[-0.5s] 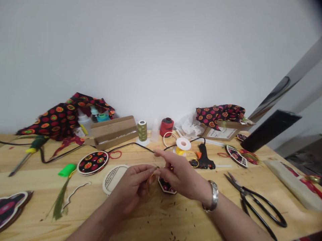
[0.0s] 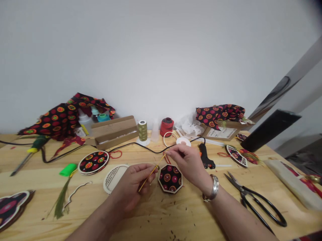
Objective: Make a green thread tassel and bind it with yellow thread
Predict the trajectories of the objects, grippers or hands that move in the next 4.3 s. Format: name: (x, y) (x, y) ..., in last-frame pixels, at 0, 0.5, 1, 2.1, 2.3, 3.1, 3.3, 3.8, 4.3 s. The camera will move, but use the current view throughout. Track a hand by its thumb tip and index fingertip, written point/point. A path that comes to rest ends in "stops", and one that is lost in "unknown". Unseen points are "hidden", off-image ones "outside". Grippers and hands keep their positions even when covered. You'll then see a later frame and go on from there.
yellow thread piece: (151, 174) (164, 181) (148, 178) (148, 174) (149, 173) (154, 172) (147, 176) (151, 175) (150, 177)
octagonal patterned fabric ornament: (171, 179) (171, 179) (171, 179) (171, 179) (171, 179) (170, 178) (171, 179) (164, 179) (160, 184)
left hand: (158, 168)/(156, 175) (150, 158)/(150, 163) (153, 160)/(154, 164) (153, 160)/(151, 172) (152, 161)/(154, 167) (154, 166)/(152, 176) (148, 165)/(147, 174) (149, 167)/(149, 175) (152, 169)/(152, 178)
right hand: (167, 151)/(168, 158) (173, 162)/(170, 172) (148, 173)/(152, 166) (154, 167)/(155, 171) (153, 167)/(155, 170) (177, 182)/(176, 168) (175, 193)/(175, 165) (169, 197)/(167, 169) (160, 176)/(157, 172)

